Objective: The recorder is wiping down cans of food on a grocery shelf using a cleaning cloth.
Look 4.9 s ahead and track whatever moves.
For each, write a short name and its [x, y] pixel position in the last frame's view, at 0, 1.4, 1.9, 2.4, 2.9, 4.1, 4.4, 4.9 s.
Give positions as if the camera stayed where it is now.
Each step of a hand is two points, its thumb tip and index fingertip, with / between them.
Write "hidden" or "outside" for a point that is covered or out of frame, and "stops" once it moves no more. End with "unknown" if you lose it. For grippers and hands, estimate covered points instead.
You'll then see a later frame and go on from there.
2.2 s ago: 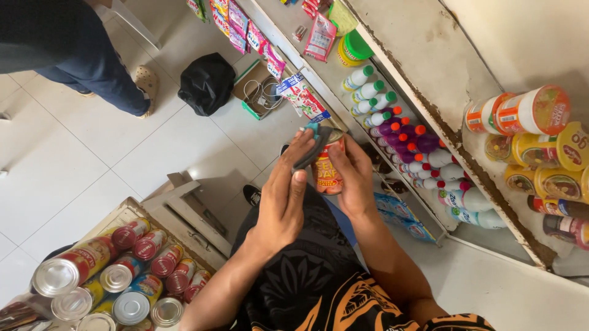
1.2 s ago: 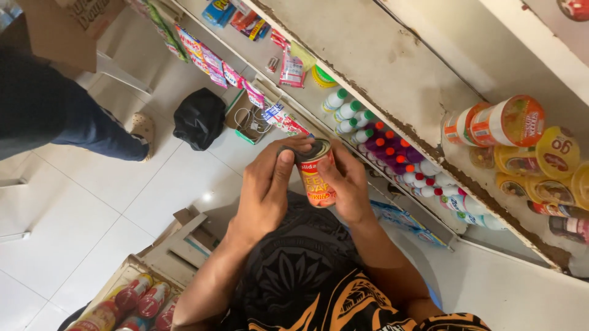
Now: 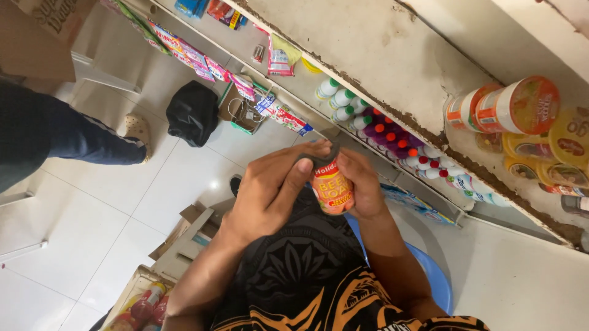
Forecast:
orange and yellow beef loaf can: [331, 184] [355, 179] [353, 180] [348, 173] [347, 177] [350, 187] [352, 186] [353, 181]
dark gray and blue cleaning cloth: [320, 157] [346, 152] [344, 158] [306, 134] [335, 146] [342, 158] [337, 160] [337, 162]
left hand: [310, 160]/[328, 156] [339, 155]/[349, 150] [337, 162]/[347, 152] [299, 141]/[312, 126] [328, 157]/[336, 144] [333, 173]/[344, 157] [331, 170]/[340, 160] [331, 171]/[342, 161]
right hand: [343, 163]/[322, 161] [365, 154]/[345, 153] [360, 165]/[346, 161] [358, 164]/[338, 159] [354, 159]/[337, 159] [356, 167]/[340, 165] stops

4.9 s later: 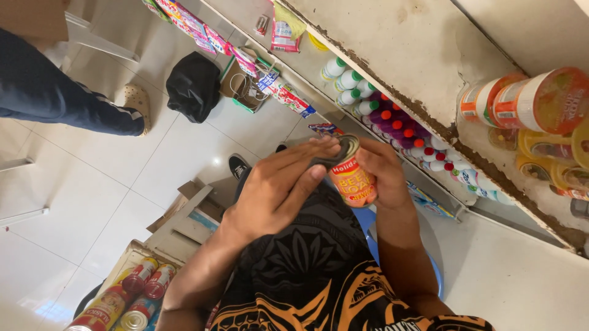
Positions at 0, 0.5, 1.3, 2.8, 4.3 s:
orange and yellow beef loaf can: [352, 174] [354, 174] [354, 175] [341, 136] [353, 120]
dark gray and blue cleaning cloth: [332, 155] [331, 161] [327, 162] [296, 149] [306, 132]
left hand: [325, 165]/[338, 154] [324, 169]/[339, 156] [319, 171]/[335, 161] [281, 133]/[303, 130] [295, 142]/[322, 156]
right hand: [358, 156]/[342, 155] [362, 155]/[345, 152] [367, 162]/[346, 156] [357, 148]/[367, 109] [354, 132]/[385, 109]

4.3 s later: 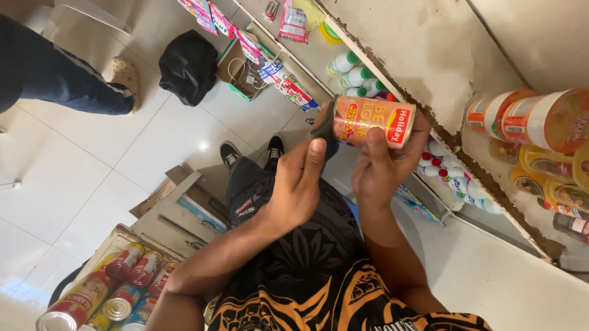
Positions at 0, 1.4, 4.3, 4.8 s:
orange and yellow beef loaf can: [373, 122] [390, 124] [334, 138] [336, 137]
dark gray and blue cleaning cloth: [325, 131] [331, 136] [308, 133] [310, 134]
left hand: [315, 141]/[338, 157] [316, 125]/[333, 153] [342, 164]/[322, 103] [354, 161]/[328, 99]
right hand: [374, 135]/[407, 114] [396, 137]/[425, 101] unknown

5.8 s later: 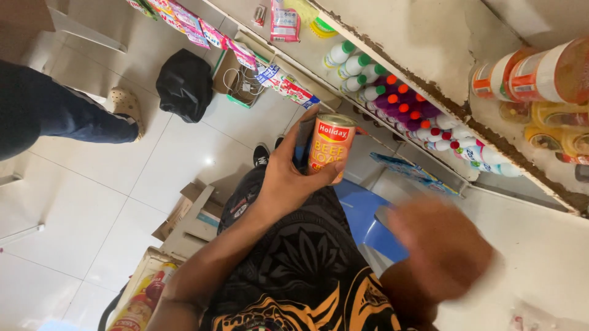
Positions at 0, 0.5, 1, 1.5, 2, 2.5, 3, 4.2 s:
orange and yellow beef loaf can: [330, 147] [317, 150] [319, 138] [299, 160] [289, 166] [305, 161] [303, 160] [298, 171]
dark gray and blue cleaning cloth: [305, 143] [292, 140] [291, 126] [271, 142] [258, 144] [272, 155] [267, 159] [266, 154]
left hand: [338, 169]/[317, 110] [299, 150]/[297, 113] [310, 139]/[297, 94] [289, 160]/[282, 114] [280, 168]/[269, 117] [286, 183]/[285, 130] [274, 189]/[267, 131] [273, 179]/[276, 124]
right hand: [412, 249]/[412, 244] [297, 184]/[342, 137] [299, 168]/[344, 124] [281, 191]/[324, 143] [275, 196]/[313, 145] [288, 192]/[335, 145] [285, 193]/[328, 150] [281, 203]/[319, 152]

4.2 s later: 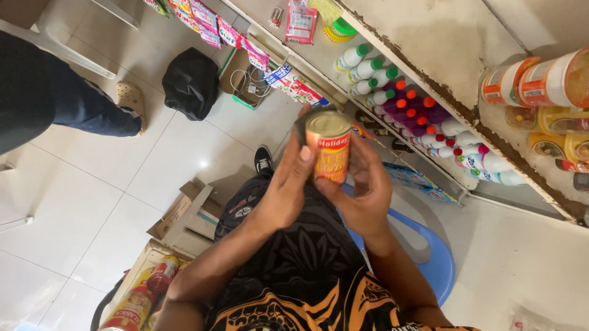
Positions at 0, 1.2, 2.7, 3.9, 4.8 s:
orange and yellow beef loaf can: [329, 148] [328, 159] [335, 153] [342, 138] [327, 143]
dark gray and blue cleaning cloth: [303, 127] [306, 126] [305, 140] [316, 137] [298, 131]
left hand: [313, 148]/[310, 102] [314, 153]/[313, 106] [309, 161]/[310, 109] [319, 165]/[313, 110] [306, 151]/[305, 108]
right hand: [307, 183]/[347, 133] [315, 183]/[334, 145] [324, 175]/[344, 136] [328, 158]/[359, 122] [313, 169]/[340, 130]

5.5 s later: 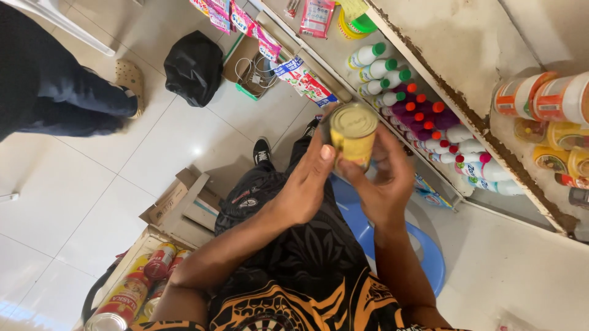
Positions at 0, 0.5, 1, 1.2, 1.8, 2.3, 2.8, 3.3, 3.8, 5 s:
orange and yellow beef loaf can: [353, 138] [352, 150] [352, 151] [367, 134] [364, 146] [354, 148] [367, 139] [372, 140] [354, 154] [356, 141]
dark gray and blue cleaning cloth: [327, 128] [326, 132] [326, 135] [339, 146] [336, 136] [328, 136] [345, 138] [353, 136] [338, 130] [336, 130]
left hand: [330, 148]/[336, 105] [330, 147]/[333, 102] [327, 152]/[335, 107] [331, 158]/[338, 105] [342, 158]/[344, 106] [334, 152]/[334, 106] [343, 153]/[347, 106] [351, 149]/[355, 105] [345, 142]/[348, 105] [338, 148]/[342, 103]
right hand: [337, 165]/[370, 126] [335, 176]/[363, 132] [338, 178]/[364, 133] [352, 160]/[382, 122] [349, 174]/[379, 132] [347, 174]/[370, 132] [354, 161]/[380, 126] [360, 156]/[384, 124] [331, 177]/[361, 136] [341, 165]/[373, 122]

